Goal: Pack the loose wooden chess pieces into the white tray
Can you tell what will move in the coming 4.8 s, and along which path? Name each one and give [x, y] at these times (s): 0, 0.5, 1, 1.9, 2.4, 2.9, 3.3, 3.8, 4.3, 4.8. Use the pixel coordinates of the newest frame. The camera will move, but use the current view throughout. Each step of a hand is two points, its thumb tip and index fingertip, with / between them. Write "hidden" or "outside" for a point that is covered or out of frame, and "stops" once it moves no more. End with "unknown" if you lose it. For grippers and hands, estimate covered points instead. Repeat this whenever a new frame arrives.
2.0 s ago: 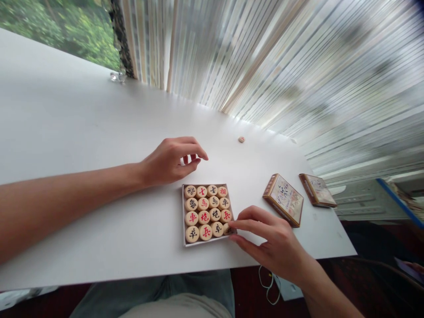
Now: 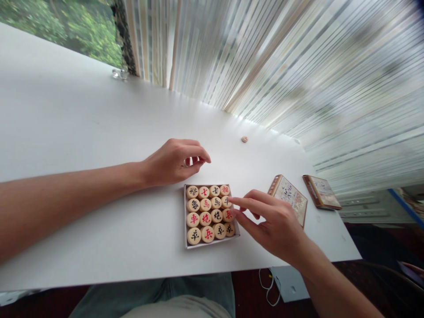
right hand: [234, 210]/[226, 202] [232, 200]/[221, 193] [234, 201]/[222, 192] [233, 220]/[227, 218] [230, 214]/[228, 205] [233, 220]/[228, 215] [236, 222]/[230, 219] [239, 244]/[227, 237] [241, 241]/[230, 237] [251, 229]/[237, 225]

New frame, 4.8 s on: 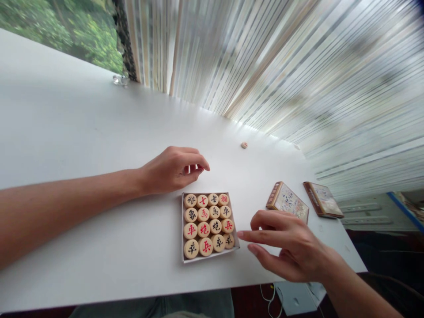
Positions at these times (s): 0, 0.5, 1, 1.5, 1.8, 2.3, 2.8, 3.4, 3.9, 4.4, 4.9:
round wooden chess piece with red character: [244, 145] [232, 147] [219, 149] [204, 151] [207, 153] [207, 152] [207, 154] [207, 152] [210, 159] [208, 156] [211, 159]
left hand: [199, 171]/[207, 174] [197, 164]/[205, 167] [197, 163]/[204, 165] [206, 160]/[203, 158] [208, 156]/[205, 157] [208, 157]/[208, 156] [209, 156]/[210, 155] [209, 156]/[211, 149] [211, 165]/[217, 157] [208, 163]/[213, 153] [210, 165]/[218, 156]
right hand: [251, 241]/[237, 237] [242, 147]/[244, 139] [236, 150]/[240, 149] [206, 150]/[209, 149] [207, 154]/[211, 154] [207, 154]/[210, 152] [206, 156]/[209, 153] [208, 150]/[205, 147] [202, 162]/[207, 159] [209, 154]/[208, 153] [202, 165]/[209, 158]

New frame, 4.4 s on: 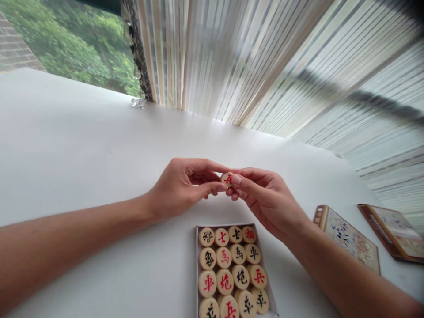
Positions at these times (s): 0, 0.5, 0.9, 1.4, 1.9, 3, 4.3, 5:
right hand: [230, 179]/[228, 177] [220, 192]/[230, 182] [224, 188]/[228, 182] [221, 194]/[227, 176] [220, 195]/[225, 180] [225, 187]/[232, 167] [220, 189]/[226, 196] [229, 179]/[229, 197]

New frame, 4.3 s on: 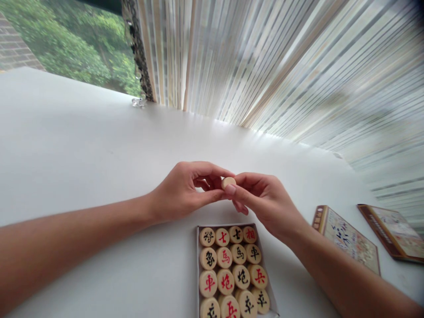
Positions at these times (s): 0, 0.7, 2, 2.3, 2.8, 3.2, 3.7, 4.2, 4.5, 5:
round wooden chess piece with red character: [229, 185] [228, 185] [231, 187] [232, 187] [230, 187] [227, 180] [227, 184] [230, 185] [228, 185] [234, 193]
left hand: [232, 195]/[237, 181] [231, 196]/[238, 182] [228, 193]/[239, 183] [229, 195]/[240, 186] [231, 196]/[242, 186] [230, 185]/[231, 176] [226, 186]/[229, 184] [227, 187]/[226, 176] [230, 189]/[226, 177] [229, 185]/[229, 175]
right hand: [221, 190]/[227, 197] [230, 180]/[230, 198] [218, 199]/[233, 202] [219, 194]/[235, 207] [228, 184]/[230, 205] [227, 187]/[220, 188] [224, 194]/[223, 183] [225, 195]/[225, 179] [226, 194]/[224, 181] [233, 195]/[231, 189]

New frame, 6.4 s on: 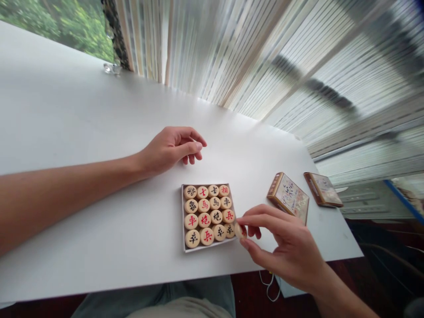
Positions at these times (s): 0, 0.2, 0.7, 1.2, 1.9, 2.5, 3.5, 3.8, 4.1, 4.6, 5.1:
round wooden chess piece with red character: [238, 231] [236, 229] [232, 231] [232, 231] [220, 191] stops
white tray of chess pieces: [209, 216] [209, 216] [209, 216] [209, 216] [209, 216] [208, 206] [207, 170] [212, 168] [204, 174] [202, 179] [202, 179]
left hand: [203, 149]/[205, 149] [203, 149]/[205, 149] [204, 149]/[205, 150] [203, 149]/[205, 150] [202, 149]/[204, 150] [201, 148]/[203, 149] [195, 137]/[195, 140] [195, 136]/[195, 139] [191, 138]/[195, 141] [190, 138]/[194, 141] [192, 136]/[194, 138]
right hand: [242, 237]/[236, 225] [240, 237]/[234, 226] [239, 239]/[230, 231] [240, 238]/[230, 235] [222, 244]/[215, 184] [219, 232]/[208, 182] [216, 204]/[219, 152] [217, 201]/[218, 152] [221, 198]/[226, 154] [233, 172]/[234, 146] [292, 195]/[302, 168]

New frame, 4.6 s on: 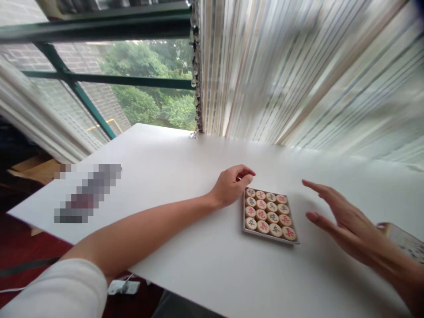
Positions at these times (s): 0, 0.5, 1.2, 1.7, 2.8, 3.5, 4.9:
printed Chinese chess box lid: outside outside [359, 222] [274, 179] [272, 205] [270, 212] [276, 226]
left hand: [252, 177]/[255, 178] [255, 175]/[256, 176] [260, 176]/[260, 177] [264, 161]/[265, 171] [254, 183]/[251, 179] [251, 189]/[248, 191] [274, 189]/[267, 196]
right hand: [304, 212]/[300, 183] outside [341, 243]/[359, 191] [272, 187]/[283, 159] [284, 229]/[282, 195] [280, 239]/[279, 201] [280, 199]/[271, 197]

